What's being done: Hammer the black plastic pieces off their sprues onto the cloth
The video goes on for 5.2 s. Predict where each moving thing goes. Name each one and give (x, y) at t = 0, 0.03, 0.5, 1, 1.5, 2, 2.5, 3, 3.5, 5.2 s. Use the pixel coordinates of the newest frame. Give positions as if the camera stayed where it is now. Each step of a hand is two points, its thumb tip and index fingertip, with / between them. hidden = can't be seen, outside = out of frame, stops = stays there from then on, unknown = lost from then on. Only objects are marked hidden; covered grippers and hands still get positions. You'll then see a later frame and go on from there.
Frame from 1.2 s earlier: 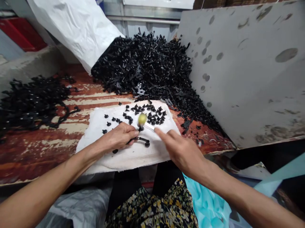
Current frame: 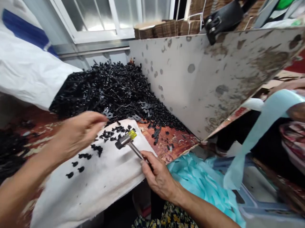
mallet with yellow and black tips: (136, 151) (138, 150) (159, 163) (155, 157) (128, 179) (133, 163) (112, 171) (93, 176) (106, 163) (78, 169)
black plastic branched piece: (156, 134) (156, 134) (156, 134) (150, 157) (130, 170) (107, 185) (100, 191) (71, 198) (56, 186) (59, 183)
left hand: (118, 128)/(119, 127) (118, 128)/(119, 127) (153, 135)/(154, 138) (138, 171)/(136, 175) (119, 186)/(120, 178) (100, 189)/(107, 186) (94, 194)/(98, 190) (63, 197)/(58, 196) (57, 183)/(36, 193) (59, 182)/(43, 185)
right hand: (144, 162)/(137, 157) (145, 162)/(138, 156) (153, 168)/(159, 177) (137, 174)/(146, 167) (130, 182)/(120, 191) (123, 181)/(124, 178) (105, 189)/(107, 186) (88, 195)/(90, 192) (95, 180)/(107, 172) (101, 174)/(80, 169)

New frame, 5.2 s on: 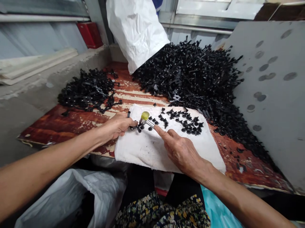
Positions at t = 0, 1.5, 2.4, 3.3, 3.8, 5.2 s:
mallet with yellow and black tips: (153, 125) (156, 120) (152, 123) (167, 118) (161, 123) (156, 123)
black plastic branched piece: (136, 126) (135, 127) (135, 126) (135, 127) (143, 133) (149, 147)
left hand: (139, 126)/(133, 121) (138, 127)/(134, 125) (137, 127)/(135, 124) (137, 127)/(135, 126) (145, 133)/(144, 133) (162, 141)/(149, 134)
right hand: (169, 141)/(154, 126) (172, 135)/(158, 121) (170, 137)/(155, 123) (172, 131)/(164, 119) (153, 135)/(156, 133) (153, 132)/(155, 132)

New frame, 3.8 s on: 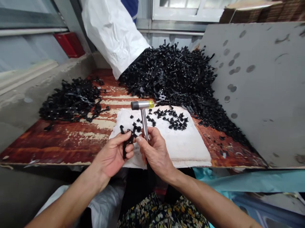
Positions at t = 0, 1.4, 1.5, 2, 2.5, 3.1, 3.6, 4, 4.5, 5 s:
mallet with yellow and black tips: (145, 124) (142, 125) (143, 124) (158, 122) (145, 123) (162, 125) stops
black plastic branched piece: (130, 136) (137, 149) (138, 147) (137, 142) (137, 148) (132, 138) stops
left hand: (133, 136)/(130, 136) (146, 141)/(137, 136) (144, 139)/(134, 135) (143, 134)/(134, 127) (144, 140)/(134, 140) (139, 131)/(134, 136) stops
right hand: (138, 136)/(143, 134) (140, 133)/(142, 133) (142, 132)/(144, 132) (154, 132)/(157, 132) (142, 134)/(146, 134) (158, 134)/(160, 136) stops

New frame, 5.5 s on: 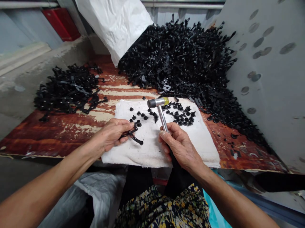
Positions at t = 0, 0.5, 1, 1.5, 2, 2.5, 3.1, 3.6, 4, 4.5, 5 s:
mallet with yellow and black tips: (163, 120) (162, 120) (160, 119) (154, 116) (153, 116) (147, 120) (147, 113) (161, 117) stops
black plastic branched piece: (131, 133) (132, 132) (129, 131) (129, 132) (129, 133) (132, 134) (129, 127) (126, 118) stops
left hand: (135, 124)/(133, 132) (138, 124)/(133, 131) (138, 125)/(131, 130) (136, 125)/(132, 130) (136, 126)/(132, 131) (133, 124)/(132, 129) (132, 128)/(127, 134) (130, 118)/(122, 125) stops
right hand: (160, 131)/(161, 132) (159, 130)/(161, 132) (167, 134)/(157, 116) (169, 137)/(151, 118) (168, 136)/(152, 117) (146, 131)/(147, 130) (147, 125)/(149, 126) (162, 128)/(161, 129) stops

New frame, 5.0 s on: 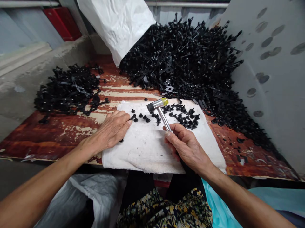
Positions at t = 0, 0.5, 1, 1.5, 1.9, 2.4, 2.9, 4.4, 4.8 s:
right hand: (165, 131)/(164, 133) (164, 132)/(164, 133) (165, 131)/(164, 132) (165, 131)/(165, 132) (165, 131)/(164, 133) (165, 131)/(164, 132) (165, 131)/(164, 132) (165, 131)/(164, 133) (165, 132)/(160, 126)

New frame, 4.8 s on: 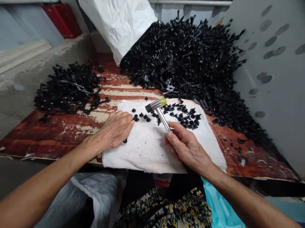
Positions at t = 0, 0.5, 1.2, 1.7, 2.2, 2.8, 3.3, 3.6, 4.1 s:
mallet with yellow and black tips: (163, 120) (145, 115) (159, 114) (172, 123) (173, 121) (173, 121) (172, 122) (172, 122) (160, 120)
black plastic branched piece: (132, 121) (130, 122) (127, 121) (128, 132) (121, 110) (122, 110) stops
left hand: (133, 123)/(127, 129) (133, 122)/(128, 129) (128, 121)/(127, 123) (125, 132)/(129, 135) (126, 109)/(125, 114) stops
right hand: (166, 132)/(160, 126) (162, 133)/(146, 114) (167, 128)/(156, 111) (177, 134)/(171, 120) (179, 132)/(172, 120) (178, 132)/(172, 120) (178, 132)/(172, 120) (178, 133)/(172, 120) (170, 129)/(160, 115)

